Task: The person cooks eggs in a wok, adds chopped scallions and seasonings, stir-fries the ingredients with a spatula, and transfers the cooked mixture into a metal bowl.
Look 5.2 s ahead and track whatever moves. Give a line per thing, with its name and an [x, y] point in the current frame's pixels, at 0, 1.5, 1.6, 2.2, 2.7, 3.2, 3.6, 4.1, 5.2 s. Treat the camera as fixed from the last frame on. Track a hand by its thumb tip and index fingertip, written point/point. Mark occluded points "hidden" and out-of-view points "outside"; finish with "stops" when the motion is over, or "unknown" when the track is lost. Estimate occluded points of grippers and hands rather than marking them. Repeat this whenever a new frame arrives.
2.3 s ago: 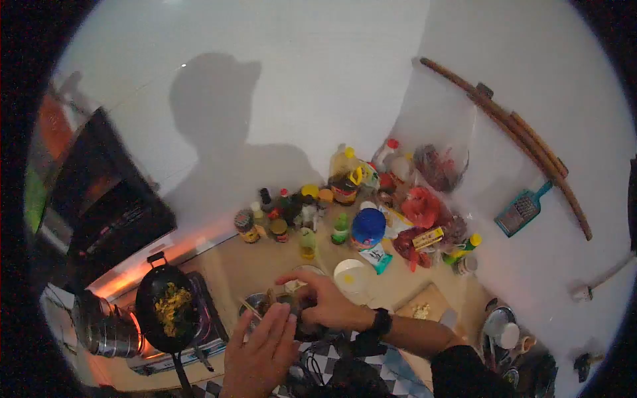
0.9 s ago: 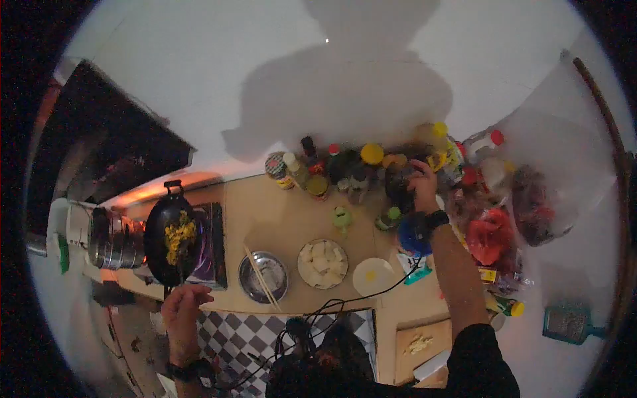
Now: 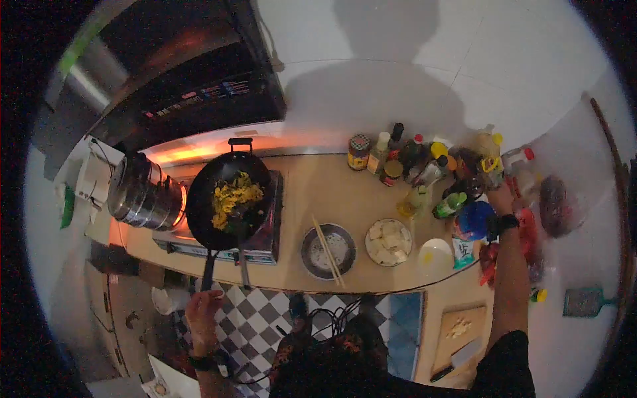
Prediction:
black wok: [230, 201] [230, 201] [230, 201] [194, 206] [200, 205] [182, 227] [188, 234] [207, 215] [230, 198]
metal spatula: [242, 255] [266, 220] [240, 228] [258, 177] [235, 223] [233, 231] [218, 249] [257, 209] [247, 201]
scrambled eggs with scallions: [236, 202] [227, 206] [218, 208] [237, 194] [219, 215] [211, 223] [209, 201] [225, 208] [229, 202]
left hand: [206, 294]/[213, 292] [221, 282]/[230, 284] [226, 276]/[234, 279] [198, 286]/[206, 288] [201, 287]/[205, 286] [180, 296]/[181, 301] [191, 321]/[190, 321] [209, 299]/[212, 296] [225, 284]/[228, 277]
right hand: [485, 189]/[488, 184] [273, 221]/[280, 212] [240, 230]/[252, 228] [269, 179]/[275, 172] [245, 238]/[244, 226] [228, 274]/[238, 266] [216, 292]/[232, 286] [261, 231]/[267, 225] [253, 208]/[258, 203]

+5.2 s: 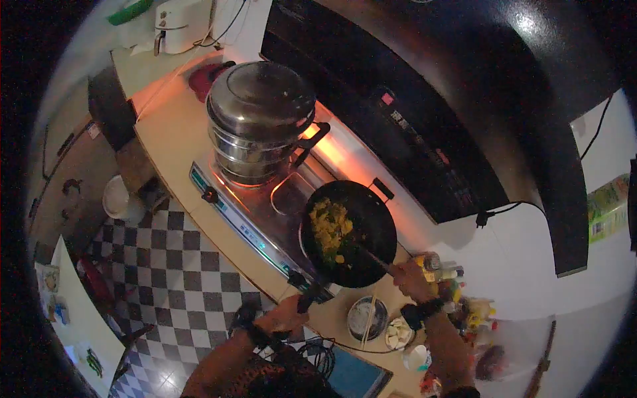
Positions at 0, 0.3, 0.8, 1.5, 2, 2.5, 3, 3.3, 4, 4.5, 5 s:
metal spatula: [370, 257] [389, 263] [376, 262] [374, 234] [358, 281] [358, 290] [358, 290] [358, 290] [358, 290] [388, 253] [371, 261]
metal bowl: [367, 317] [367, 317] [367, 317] [367, 317] [367, 317] [367, 317] [367, 317] [368, 319] [339, 397] [161, 295] [189, 269]
pair of wooden chopsticks: [369, 320] [369, 320] [369, 320] [369, 320] [371, 319] [374, 318] [429, 343] [425, 345] [450, 362] hidden hidden
left hand: [308, 316]/[306, 307] [305, 314]/[301, 307] [303, 317]/[296, 312] [292, 321]/[294, 320] [268, 316]/[281, 315] [268, 343]/[269, 345] [347, 342]/[344, 340] [346, 330]/[344, 327] outside [150, 330]/[144, 315] [159, 298]/[160, 292]
right hand: [394, 280]/[396, 276] [408, 270]/[408, 265] [405, 280]/[405, 274] [396, 255]/[395, 249] [376, 315]/[377, 307] [363, 335]/[369, 334] [416, 364]/[416, 363] [415, 363]/[416, 362] [394, 331]/[392, 322] [404, 281]/[413, 271] [397, 275]/[396, 280]

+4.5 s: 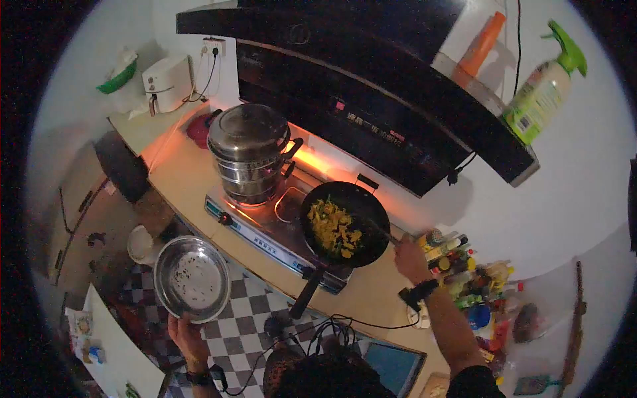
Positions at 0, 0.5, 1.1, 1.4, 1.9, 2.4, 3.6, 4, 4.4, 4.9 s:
metal spatula: [379, 231] [368, 242] [369, 242] [390, 233] [407, 218] [367, 245] [397, 228] [392, 231] [354, 219] [371, 235]
metal bowl: [192, 280] [213, 256] [300, 241] [330, 230] [332, 223] [223, 251] [329, 225] [242, 241] [209, 272] [278, 245]
scrambled eggs with scallions: [332, 227] [329, 226] [332, 223] [355, 204] [331, 231] [222, 260] [327, 232] [244, 252] [214, 282] [280, 255]
left hand: [183, 318]/[178, 308] [190, 288]/[192, 283] [269, 254]/[271, 253] [307, 237]/[309, 238] [306, 237]/[309, 233] [197, 278]/[199, 272] [304, 237]/[305, 234] [216, 270]/[216, 264] [188, 303]/[187, 297] [253, 267]/[255, 265]
right hand: [399, 250]/[405, 241] [393, 248]/[394, 254] [395, 257]/[395, 268] [420, 260]/[421, 261] [443, 250]/[446, 246] [391, 242]/[400, 247] [429, 258]/[434, 253] [418, 231]/[422, 230] [386, 216]/[388, 218] [410, 245]/[409, 247]

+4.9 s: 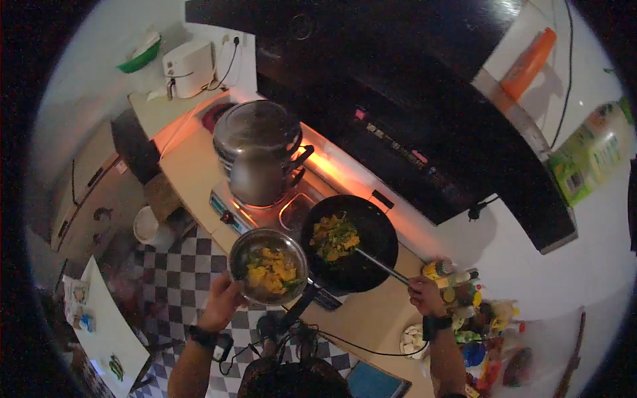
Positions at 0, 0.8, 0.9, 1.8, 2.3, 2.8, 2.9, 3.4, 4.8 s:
metal spatula: [375, 262] [412, 260] [408, 265] [357, 262] [408, 284] [430, 345] [431, 335] [429, 347] [385, 257]
metal bowl: [268, 266] [307, 251] [291, 249] [212, 279] [333, 276] [379, 324] [379, 328] [371, 321] [371, 321]
scrambled eggs with scallions: [272, 272] [310, 256] [293, 255] [218, 283] [332, 281] [377, 327] [377, 330] [369, 321] [369, 321]
left hand: [239, 284]/[242, 281] [274, 272]/[277, 265] [257, 276]/[259, 268] [186, 305]/[187, 297] [304, 292]/[307, 290] [362, 341]/[364, 336] [363, 344]/[365, 339] [355, 333]/[354, 333] [299, 321]/[301, 320]
right hand: [414, 281]/[413, 282] [448, 299]/[447, 301] [440, 293]/[440, 295] [388, 282]/[387, 284] [445, 328]/[445, 326] [449, 369]/[453, 366] [450, 371]/[454, 368] [444, 381]/[446, 378] [394, 291]/[400, 284]

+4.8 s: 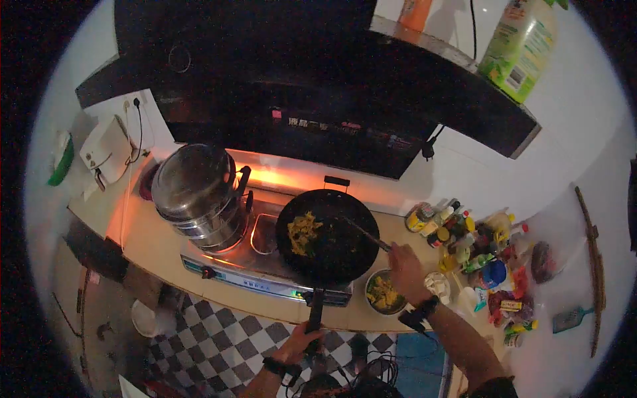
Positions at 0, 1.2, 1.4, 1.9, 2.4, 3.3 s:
black wok: [327, 236] [406, 283] [421, 287] [407, 284] [406, 267] [426, 281]
metal spatula: [364, 233] [436, 304] [431, 278] [427, 309] [432, 282] [440, 303]
left hand: [322, 331]/[323, 329] [384, 378]/[375, 379] [396, 381]/[387, 382] [385, 380]/[376, 380] [380, 365]/[371, 361] [375, 365]/[369, 360]
right hand: [390, 259]/[392, 250] [455, 317]/[452, 311] [449, 299]/[447, 295] [455, 314]/[449, 306] [451, 301]/[449, 298] [454, 321]/[453, 319]

